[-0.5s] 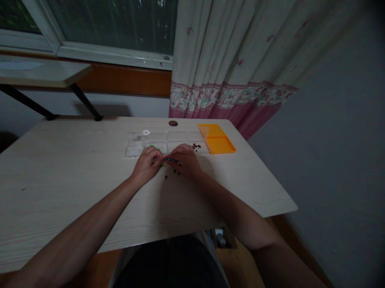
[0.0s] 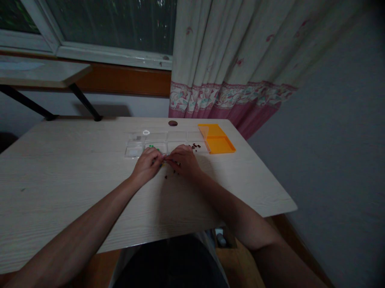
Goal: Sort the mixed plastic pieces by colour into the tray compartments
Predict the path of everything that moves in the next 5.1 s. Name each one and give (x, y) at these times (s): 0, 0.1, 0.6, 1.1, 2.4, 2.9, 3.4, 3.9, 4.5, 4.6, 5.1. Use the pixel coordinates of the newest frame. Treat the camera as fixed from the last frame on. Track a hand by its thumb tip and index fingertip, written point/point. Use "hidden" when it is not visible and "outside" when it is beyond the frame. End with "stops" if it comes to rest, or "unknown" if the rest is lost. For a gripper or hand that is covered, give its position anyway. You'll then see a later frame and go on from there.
small brown plastic piece: (164, 157) (164, 157) (184, 144) (193, 145) hidden hidden hidden hidden hidden hidden hidden
small brown plastic piece: hidden hidden hidden hidden hidden hidden (169, 164) (165, 158) (164, 156) (165, 156) (173, 150)
left hand: (164, 155)/(161, 162) (165, 155)/(161, 162) (164, 155)/(162, 162) (165, 155)/(161, 163) (168, 168)/(173, 165) (169, 170)/(171, 167) (168, 167)/(169, 167) (164, 156)/(162, 159) stops
right hand: (166, 161)/(165, 160) (166, 161)/(165, 161) (186, 143)/(185, 144) (194, 141)/(194, 143) (194, 140)/(194, 144) (194, 140)/(193, 144) (193, 140)/(193, 143) (174, 152)/(174, 151) (166, 159)/(165, 159) (167, 159)/(166, 159) (176, 151)/(174, 152)

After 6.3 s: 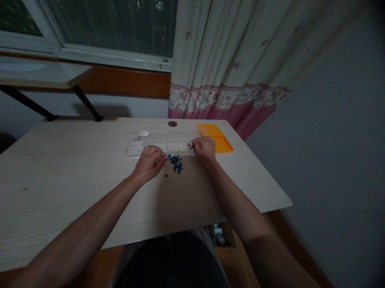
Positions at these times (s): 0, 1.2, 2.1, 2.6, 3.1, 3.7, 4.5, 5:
small brown plastic piece: (166, 175) hidden hidden (165, 156) (165, 155) (167, 153) (166, 153) (171, 151)
left hand: (166, 158)/(166, 159) (167, 169)/(162, 171) (170, 172)/(166, 171) (164, 154)/(163, 159) (165, 153)/(163, 160) (166, 155)/(170, 154) stops
right hand: (194, 141)/(193, 142) (194, 140)/(192, 142) (187, 142)/(185, 143) (170, 158)/(167, 155) (167, 158)/(165, 156) (171, 156)/(167, 154) (170, 157)/(168, 155) (172, 153)/(172, 152)

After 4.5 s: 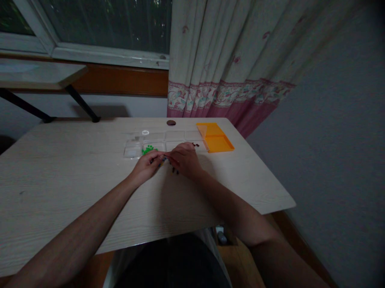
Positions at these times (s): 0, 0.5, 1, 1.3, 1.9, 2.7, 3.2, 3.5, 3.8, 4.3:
small brown plastic piece: (164, 154) (169, 151) (190, 143) (191, 144) hidden hidden hidden hidden hidden hidden
small blue plastic piece: hidden hidden hidden hidden hidden (166, 161) (163, 157) (164, 159) (165, 157) (192, 142)
left hand: (164, 156)/(168, 155) (164, 156)/(168, 152) (164, 158)/(169, 155) (165, 160)/(170, 156) (167, 171)/(175, 165) (165, 161)/(164, 162) (163, 156)/(159, 161) stops
right hand: (168, 157)/(166, 155) (171, 153)/(170, 153) (192, 141)/(191, 142) (193, 141)/(192, 142) (191, 141)/(190, 142) (189, 141)/(188, 142) (165, 161)/(163, 157) (166, 160)/(163, 157) (168, 159)/(165, 157) (194, 139)/(193, 140)

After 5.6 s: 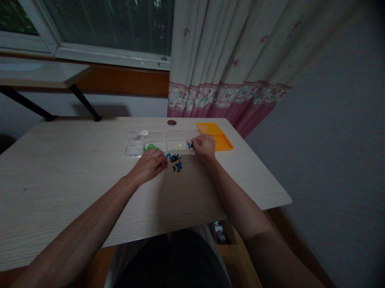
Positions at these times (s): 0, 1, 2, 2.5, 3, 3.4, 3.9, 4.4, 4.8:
small blue plastic piece: (191, 146) (191, 146) (191, 146) (191, 146) (191, 146) (190, 146) (190, 145) (192, 142) (167, 153)
small blue plastic piece: hidden (165, 154) (173, 149) (192, 142) (193, 143) hidden hidden hidden hidden
left hand: (166, 166)/(166, 165) (164, 155)/(163, 157) (162, 152)/(164, 154) (159, 151)/(160, 152) (162, 154)/(164, 154) (162, 155)/(164, 154) (152, 146)/(154, 144) (139, 138)/(140, 135) (165, 149)/(170, 152)
right hand: (194, 139)/(193, 142) (169, 156)/(166, 154) (174, 149)/(174, 150) (195, 140)/(194, 141) (195, 139)/(194, 139) (191, 143)/(191, 143) (192, 144)/(191, 145) (193, 139)/(192, 140) (170, 152)/(170, 153)

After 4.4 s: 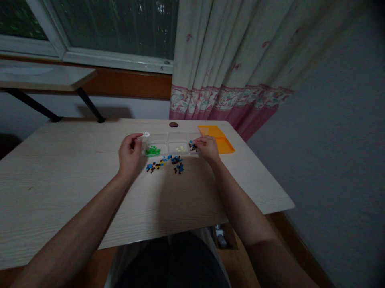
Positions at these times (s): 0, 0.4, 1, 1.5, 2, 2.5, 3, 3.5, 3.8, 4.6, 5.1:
small blue plastic piece: (193, 144) (168, 155) hidden hidden hidden hidden hidden hidden hidden (164, 155) (165, 158)
small blue plastic piece: hidden hidden hidden hidden hidden (196, 139) (193, 139) (185, 144) (211, 134) (214, 145) (214, 145)
left hand: (141, 140)/(142, 137) (167, 151)/(172, 154) (167, 154)/(166, 153) (169, 156)/(168, 154) (168, 155)/(168, 154) (169, 158)/(170, 154) (154, 149)/(155, 150) (161, 153)/(160, 157) (155, 148)/(155, 151) (163, 153)/(161, 159) (165, 155)/(163, 161)
right hand: (195, 141)/(193, 142) (172, 154)/(171, 155) (195, 143)/(194, 142) (195, 145)/(193, 144) (196, 145)/(196, 146) (198, 140)/(196, 139) (195, 142)/(192, 139) (185, 144)/(187, 146) (214, 133)/(213, 135) (179, 150)/(175, 151) (168, 159)/(164, 158)

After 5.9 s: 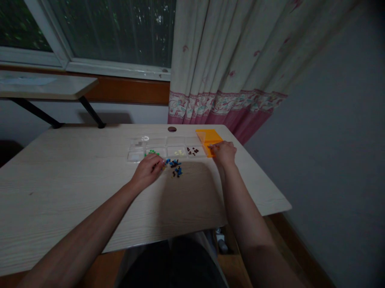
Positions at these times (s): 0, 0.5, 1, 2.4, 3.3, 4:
small blue plastic piece: hidden hidden hidden (166, 158) (168, 162) (209, 145)
left hand: (165, 161)/(162, 169) (170, 173)/(173, 169) (177, 176)/(182, 170) (168, 159)/(168, 159) (168, 161)/(167, 166) (166, 160)/(169, 164)
right hand: (213, 145)/(214, 147) (213, 138)/(211, 141) (209, 138)/(207, 141) (171, 164)/(165, 158) (168, 166)/(167, 161) (210, 143)/(211, 142)

